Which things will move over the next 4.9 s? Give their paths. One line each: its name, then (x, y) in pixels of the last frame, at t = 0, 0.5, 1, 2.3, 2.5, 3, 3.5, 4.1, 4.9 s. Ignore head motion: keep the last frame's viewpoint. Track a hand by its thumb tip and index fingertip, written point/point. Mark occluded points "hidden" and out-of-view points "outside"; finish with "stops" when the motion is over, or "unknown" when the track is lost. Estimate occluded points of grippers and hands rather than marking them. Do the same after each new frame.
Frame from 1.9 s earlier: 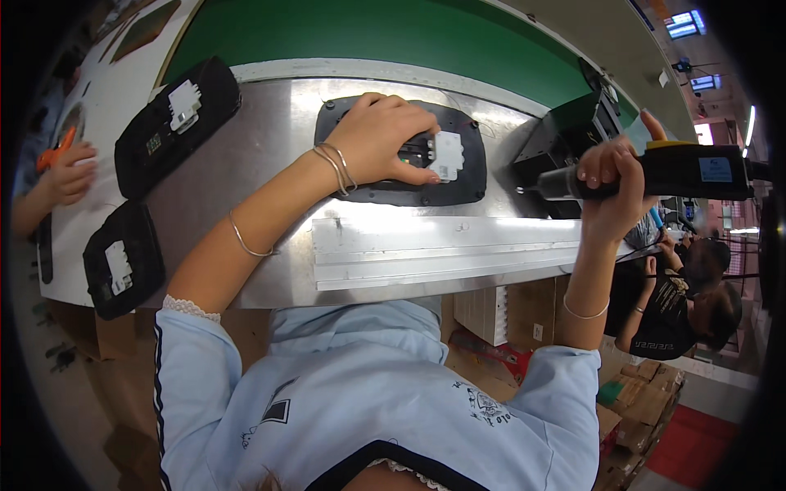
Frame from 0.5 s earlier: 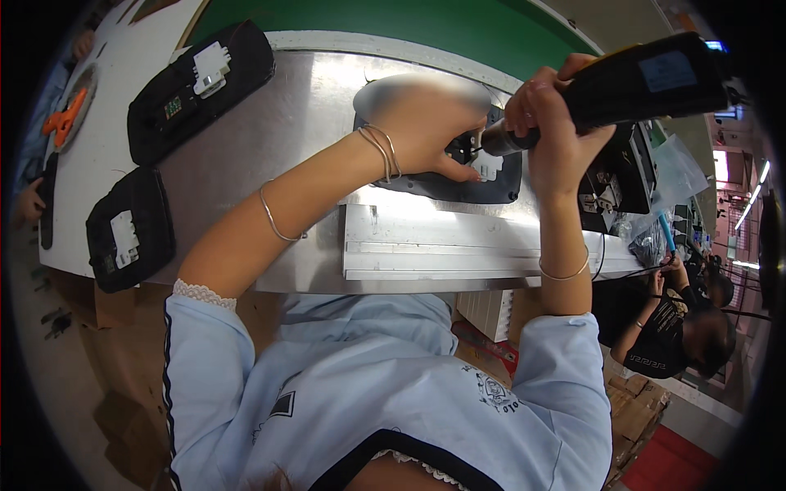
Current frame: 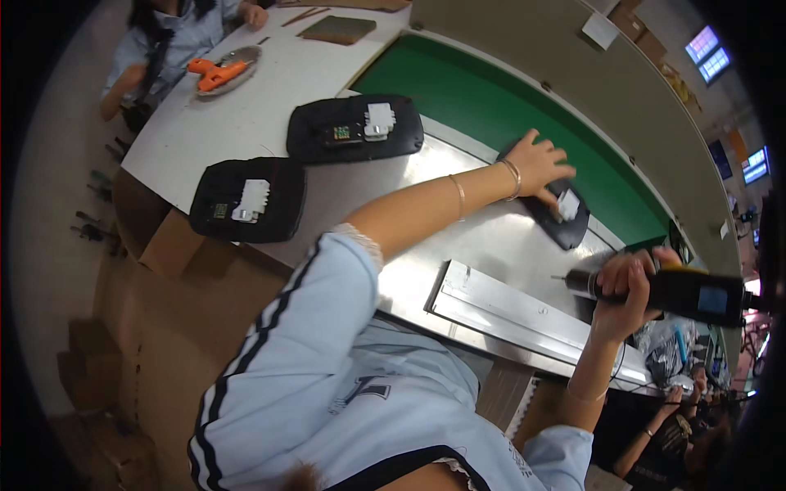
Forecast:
black and yellow electric screwdriver: (661, 292) (651, 316) (657, 341) (692, 344) (722, 312) (701, 274) (675, 258) (585, 132) (599, 140)
black plastic housing with white module: (547, 194) (578, 121) stops
black plastic housing with white module: (355, 129) (359, 124) (431, 164) (436, 198) (435, 194) (438, 195) stops
left hand: (552, 208)/(565, 174) (375, 138)/(373, 102) (445, 192)/(444, 132) (466, 175)/(468, 173) (463, 171)/(465, 171) (443, 161)/(460, 167) (461, 217)/(472, 180) (462, 219)/(473, 185) (466, 221)/(474, 189)
right hand: (638, 264)/(656, 244) (633, 297)/(649, 284) (636, 314)/(656, 295) (682, 310)/(702, 291) (709, 280)/(724, 266) (685, 248)/(699, 244) (649, 231)/(668, 204) (541, 123)/(558, 109) (553, 131)/(575, 110)

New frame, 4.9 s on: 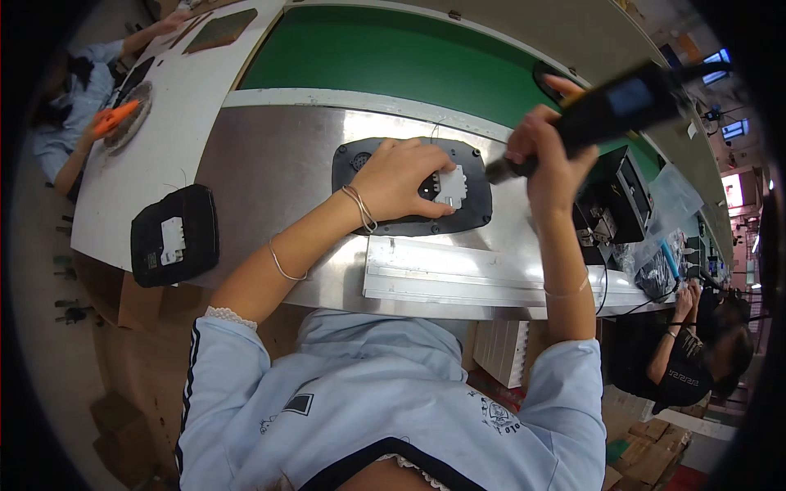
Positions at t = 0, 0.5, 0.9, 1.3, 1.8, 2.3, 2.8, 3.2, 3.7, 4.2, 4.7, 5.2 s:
black and yellow electric screwdriver: (583, 123) (690, 226) (670, 216) (592, 145) (569, 137) (585, 144) (599, 151) (684, 242) (667, 228) (563, 130) (533, 118) (530, 127)
left hand: (447, 211)/(445, 174) (438, 207)/(439, 169) (441, 207)/(441, 168) (445, 209)/(447, 170) (445, 210)/(447, 171) (447, 211)/(447, 173) (447, 211)/(447, 173) (439, 206)/(440, 168) (438, 212)/(440, 167) (450, 212)/(457, 142) stops
right hand: (534, 117)/(552, 87) (669, 203)/(682, 199) (649, 199)/(660, 188) (539, 134)/(561, 116) (520, 127)/(540, 112) unknown

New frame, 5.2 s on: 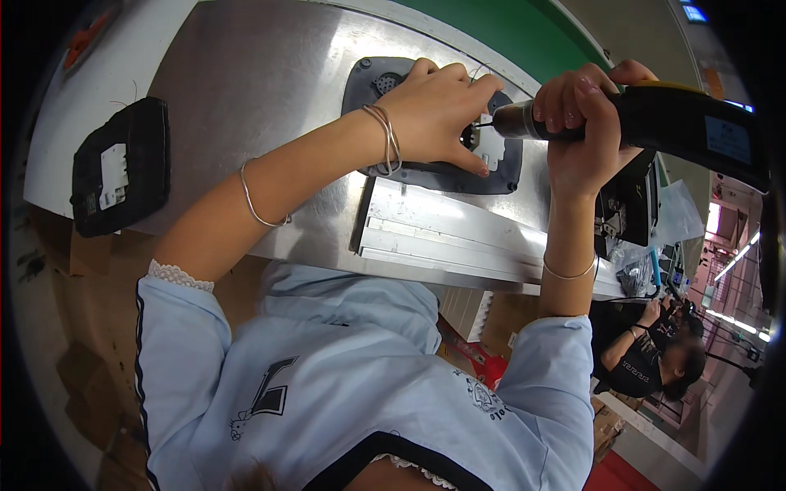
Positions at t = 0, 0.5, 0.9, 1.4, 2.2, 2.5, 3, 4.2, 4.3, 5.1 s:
black and yellow electric screwdriver: (629, 118) (618, 93) (684, 212) (686, 260) (653, 154) (638, 140) (631, 134) (629, 328) (624, 326) (587, 292)
black plastic housing with white module: (432, 125) (432, 125) (444, 128) (462, 138) (446, 129) (438, 126) (434, 125) (509, 15) (515, 11) (515, 11)
left hand: (477, 168)/(497, 92) (477, 168)/(493, 99) (473, 162)/(496, 90) (466, 164)/(492, 90) (468, 163)/(504, 92) (471, 167)/(499, 95) (473, 169)/(501, 98) (481, 46)/(516, 9) (455, 39)/outside (224, 64)/(225, 3)
right hand: (585, 85)/(613, 68) (559, 64)/(587, 50) (664, 171)/(693, 142) (677, 229)/(691, 232) (622, 119)/(651, 95) (601, 105)/(629, 81) (590, 97)/(620, 76) (617, 317)/(646, 288) (610, 318)/(638, 291) (588, 287)/(596, 276)

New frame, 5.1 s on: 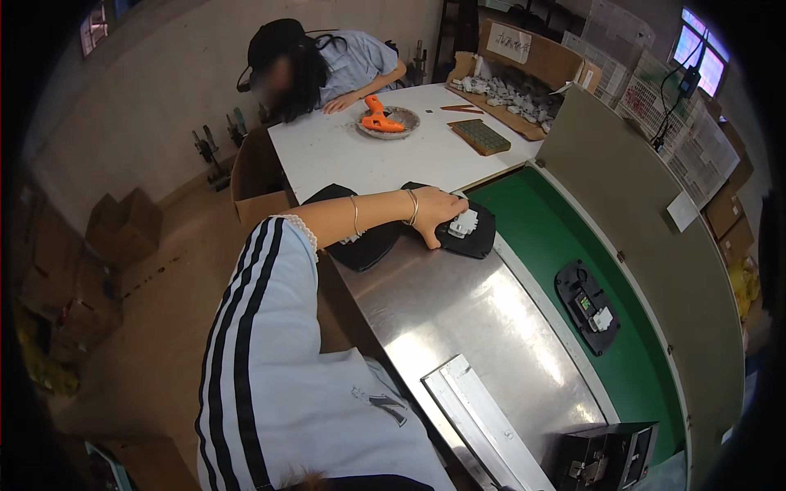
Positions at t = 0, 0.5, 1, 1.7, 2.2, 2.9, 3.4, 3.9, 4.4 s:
black and yellow electric screwdriver: outside (530, 484) outside (605, 484) (650, 458) (628, 437) (608, 356) (600, 347) (608, 346)
black plastic housing with white module: (450, 221) (487, 288) (497, 306) (494, 308) (496, 311) (504, 337) stops
left hand: (434, 246)/(458, 211) (465, 317)/(501, 287) (519, 316)/(545, 307) (503, 321)/(527, 303) (493, 329)/(518, 308) (503, 362)/(528, 342) stops
right hand: outside (538, 490)/(548, 488) (521, 487)/(550, 484) (601, 469)/(628, 457) (646, 439)/(662, 433) (624, 415)/(643, 404) (592, 339)/(610, 330) (587, 325)/(582, 334) (595, 325)/(614, 315)

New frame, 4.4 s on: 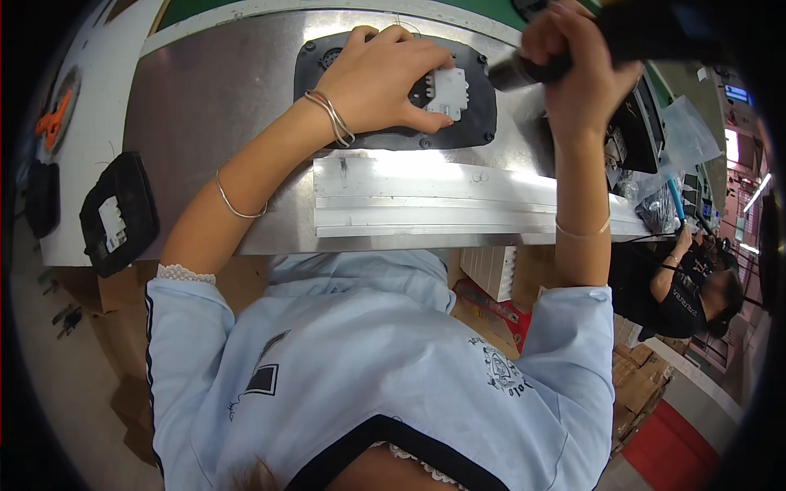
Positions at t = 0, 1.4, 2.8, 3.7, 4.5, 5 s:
black and yellow electric screwdriver: (614, 39) (629, 69) (705, 178) (594, 17) outside outside
left hand: (441, 120)/(443, 69) (446, 120)/(448, 68) (440, 119)/(445, 67) (456, 122)/(447, 68) stops
right hand: (568, 7)/outside (581, 39)/(604, 17) (684, 141)/(699, 144) outside outside outside

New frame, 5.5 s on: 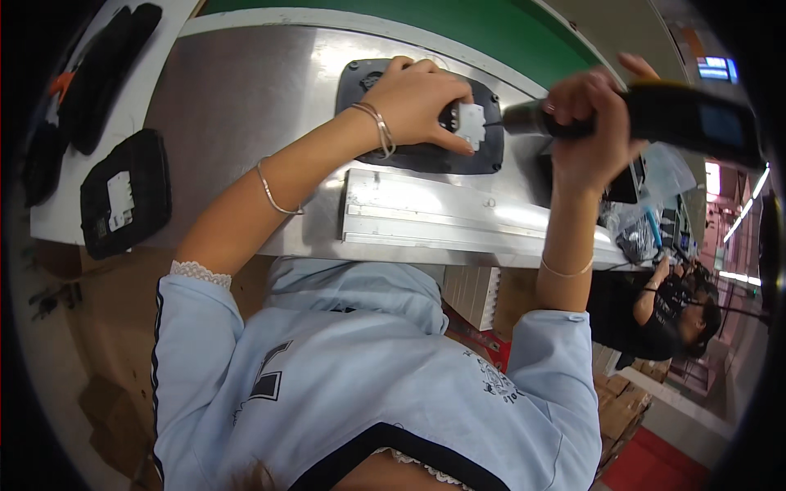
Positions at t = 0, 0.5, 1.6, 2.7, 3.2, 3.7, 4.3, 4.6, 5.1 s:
black and yellow electric screwdriver: (636, 117) (683, 203) (588, 80) (657, 203) (644, 276) (626, 257) (629, 273) (626, 271) (627, 296)
black plastic housing with white module: (420, 117) (432, 122) (411, 115) (458, 75) (511, 19) stops
black plastic housing with white module: (125, 194) (125, 194) (125, 194) (125, 194) (125, 194) (113, 190) (104, 189) stops
left hand: (462, 152)/(460, 104) (452, 145)/(455, 100) (464, 153)/(456, 107) (472, 101)/(480, 64) (303, 93)/(325, 48) (139, 184)/(128, 144) (108, 243)/(79, 171) (107, 246)/(89, 187) (103, 241)/(87, 198)
right hand: (593, 81)/(615, 49) (666, 173)/(678, 174) (533, 59)/(556, 40) (608, 157)/(633, 142) (625, 252)/(644, 230) (610, 238)/(631, 213) (618, 255)/(636, 231) (614, 250)/(635, 222) (606, 276)/(632, 243)

